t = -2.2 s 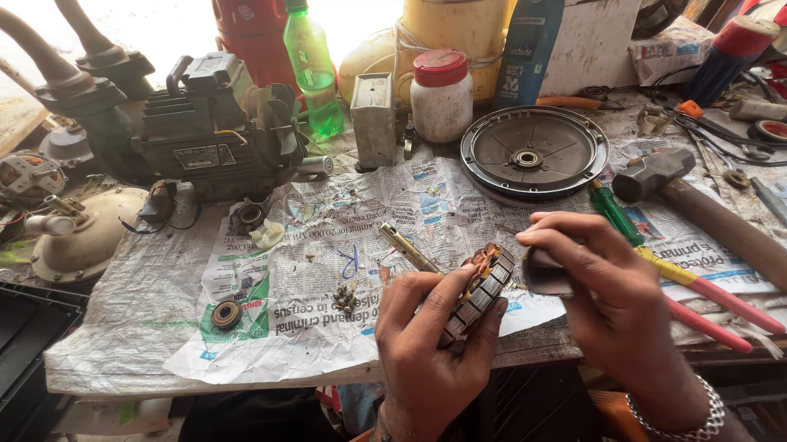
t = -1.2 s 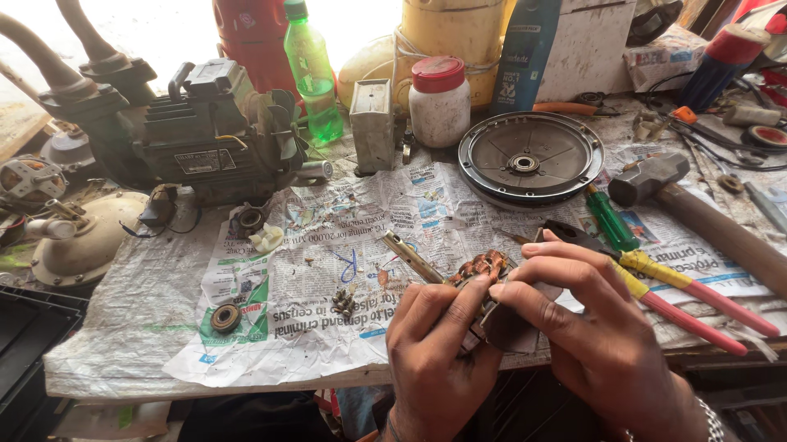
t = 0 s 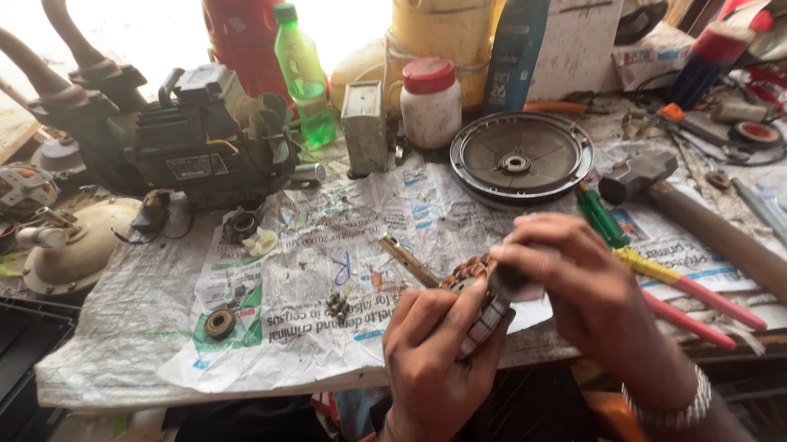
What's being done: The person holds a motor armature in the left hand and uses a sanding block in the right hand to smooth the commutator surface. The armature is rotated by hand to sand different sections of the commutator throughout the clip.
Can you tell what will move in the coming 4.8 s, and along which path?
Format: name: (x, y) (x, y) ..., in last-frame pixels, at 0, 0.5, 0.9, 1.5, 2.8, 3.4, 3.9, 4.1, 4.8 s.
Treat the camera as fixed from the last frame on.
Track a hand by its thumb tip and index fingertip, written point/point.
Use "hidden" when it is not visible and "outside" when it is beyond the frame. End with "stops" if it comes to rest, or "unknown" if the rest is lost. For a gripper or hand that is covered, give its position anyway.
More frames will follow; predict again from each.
folded piece of brown sandpaper: (516, 277) (516, 280) (513, 295) (519, 312) (520, 310) (521, 300) (525, 281) (517, 295) (594, 269)
left hand: (502, 316)/(482, 276) (495, 318)/(478, 278) (499, 321)/(480, 281) (493, 328)/(486, 284) (495, 319)/(478, 279) (497, 314)/(478, 277) (498, 313)/(480, 278) (489, 313)/(468, 275) (476, 311)/(444, 279)
right hand: (530, 284)/(492, 263) (531, 280)/(490, 264) (542, 281)/(503, 268) (535, 273)/(512, 266) (530, 280)/(506, 277) (523, 286)/(505, 287) (525, 281)/(507, 276) (523, 287)/(506, 280) (586, 253)/(585, 237)

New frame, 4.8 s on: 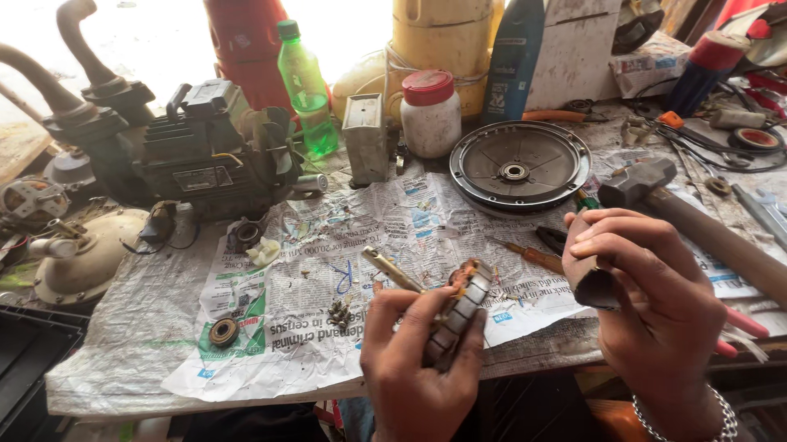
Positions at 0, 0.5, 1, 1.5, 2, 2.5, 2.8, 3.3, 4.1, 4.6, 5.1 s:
copper-wound motor armature with shaft: (456, 311) (454, 313) (465, 313) (471, 313) stops
folded piece of brown sandpaper: (590, 277) (567, 286) (559, 292) (510, 328) (511, 326) (514, 321) (514, 304) (511, 311) (520, 307) (523, 308) (520, 324)
left hand: (475, 319)/(443, 288) (481, 321)/(445, 289) (496, 327)/(462, 291) (491, 343)/(475, 292) (497, 335)/(473, 287) (499, 327)/(476, 287) (498, 325)/(474, 284) (494, 326)/(475, 284) (497, 327)/(477, 285) (494, 328)/(475, 285) (494, 340)/(478, 291)
right hand: (583, 261)/(581, 246) (565, 275)/(558, 253) (564, 283)/(551, 260) (524, 302)/(501, 291) (526, 297)/(505, 289) (525, 305)/(503, 298) (529, 311)/(512, 299) (529, 317)/(504, 305) (520, 298)/(501, 289) (535, 293)/(506, 280) (535, 290)/(514, 280)

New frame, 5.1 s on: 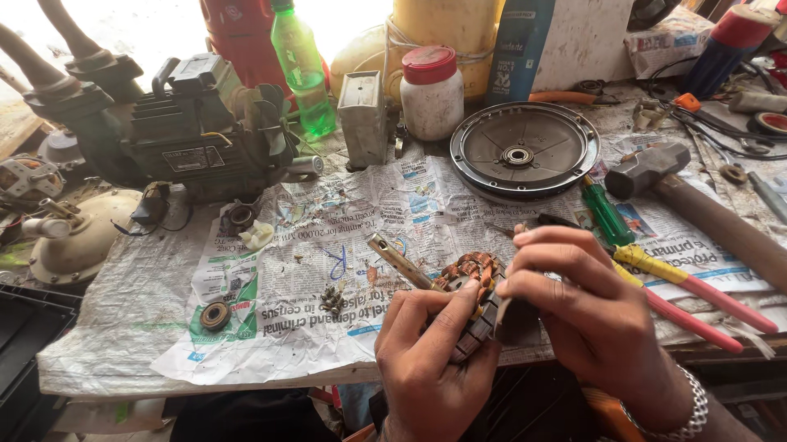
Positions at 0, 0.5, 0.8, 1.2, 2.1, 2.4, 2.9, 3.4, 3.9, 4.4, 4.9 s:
folded piece of brown sandpaper: (518, 314) (527, 313) (524, 265) (526, 307) (512, 317) (558, 286) (521, 289) (518, 287) (566, 284) (587, 282) (554, 278)
left hand: (491, 330)/(475, 280) (497, 323)/(475, 281) (499, 326)/(476, 286) (500, 327)/(475, 283) (502, 336)/(486, 297) (505, 329)/(478, 292) (502, 334)/(478, 292) (499, 329)/(476, 288) (508, 335)/(486, 296) (492, 330)/(463, 280) (490, 307)/(452, 275)
right hand: (535, 279)/(513, 269) (534, 278)/(509, 270) (545, 274)/(521, 263) (534, 279)/(510, 266) (540, 287)/(519, 274) (575, 278)/(549, 256) (532, 282)/(509, 266) (525, 279)/(507, 264) (570, 279)/(545, 252) (590, 269)/(578, 243) (570, 270)/(545, 244)

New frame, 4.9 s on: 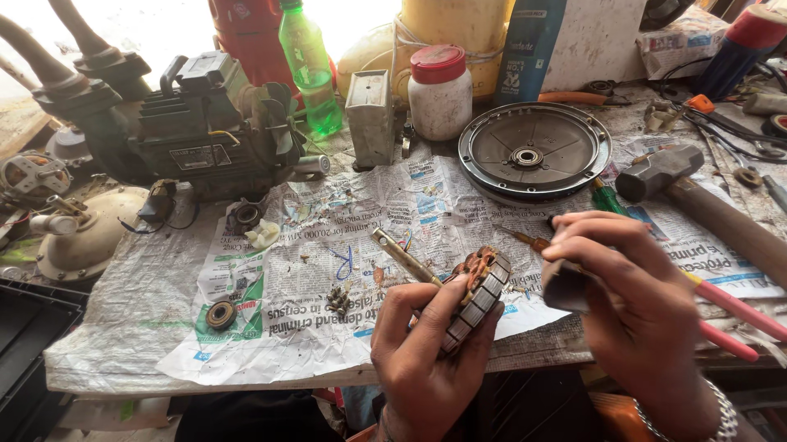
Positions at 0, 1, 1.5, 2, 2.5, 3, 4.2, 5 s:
copper-wound motor armature with shaft: (469, 298) (480, 299) (486, 301) (475, 298) (472, 303) (472, 311) (481, 302) (484, 305)
folded piece of brown sandpaper: (564, 281) (530, 299) (540, 284) (526, 309) (597, 280) (583, 255) (537, 308) (519, 338)
left hand: (498, 310)/(461, 277) (501, 320)/(476, 279) (506, 321)/(488, 285) (498, 315)/(472, 283) (499, 323)/(465, 283) (485, 336)/(464, 289) (515, 330)/(492, 287) (512, 325)/(499, 291)
right hand: (580, 273)/(556, 247) (521, 294)/(504, 283) (545, 274)/(518, 259) (550, 285)/(528, 272) (595, 266)/(583, 243) (592, 265)/(579, 236) (561, 291)/(528, 265) (539, 302)/(511, 284)

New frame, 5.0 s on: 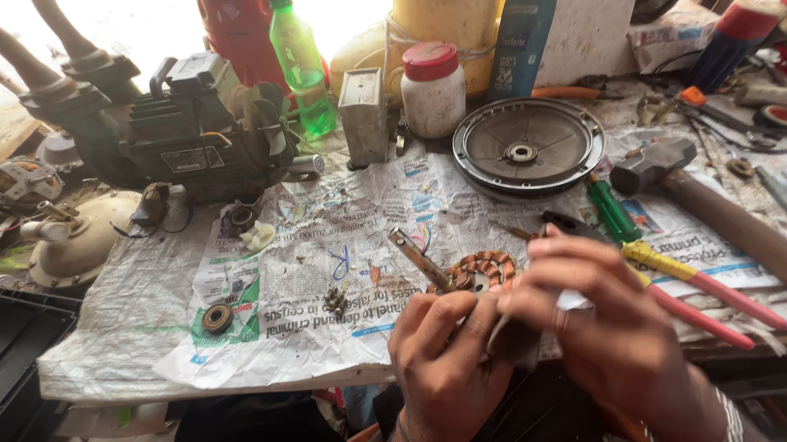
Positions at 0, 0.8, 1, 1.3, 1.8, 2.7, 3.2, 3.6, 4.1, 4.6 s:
folded piece of brown sandpaper: (516, 334) (595, 351) (545, 298) (530, 320) (527, 312) (529, 308) (616, 282) (627, 257) (599, 253) (587, 257)
left hand: (510, 321)/(496, 287) (497, 317)/(461, 280) (499, 315)/(465, 279) (499, 327)/(470, 283) (503, 333)/(475, 282) stops
right hand: (536, 297)/(508, 280) (560, 323)/(583, 328) (575, 290)/(539, 255) (568, 314)/(528, 278) (565, 308)/(518, 266) (562, 298)/(514, 263) (605, 280)/(606, 233) (586, 278)/(609, 214) (603, 266)/(574, 227) (582, 281)/(579, 229)

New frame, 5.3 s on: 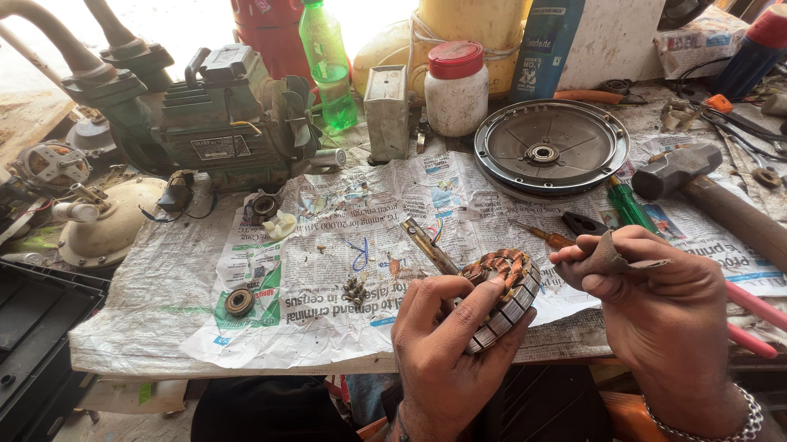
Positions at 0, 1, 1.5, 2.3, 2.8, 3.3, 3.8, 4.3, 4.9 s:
folded piece of brown sandpaper: (603, 260) (593, 239) (551, 291) (548, 294) (553, 290) (557, 281) (559, 286) (555, 300) (552, 304)
left hand: (528, 319)/(499, 281) (526, 318)/(497, 281) (519, 328)/(491, 276) (515, 326)/(492, 276) (517, 327)/(494, 282) (525, 320)/(502, 275) (520, 319)/(503, 280) (519, 326)/(500, 282) (507, 330)/(497, 283)
right hand: (592, 279)/(601, 256) (596, 250)/(585, 223) (550, 309)/(539, 300) (526, 327)/(531, 308) (527, 330)/(542, 315) (537, 317)/(542, 305) (542, 311)/(542, 302) (542, 318)/(539, 307) (538, 331)/(538, 320)

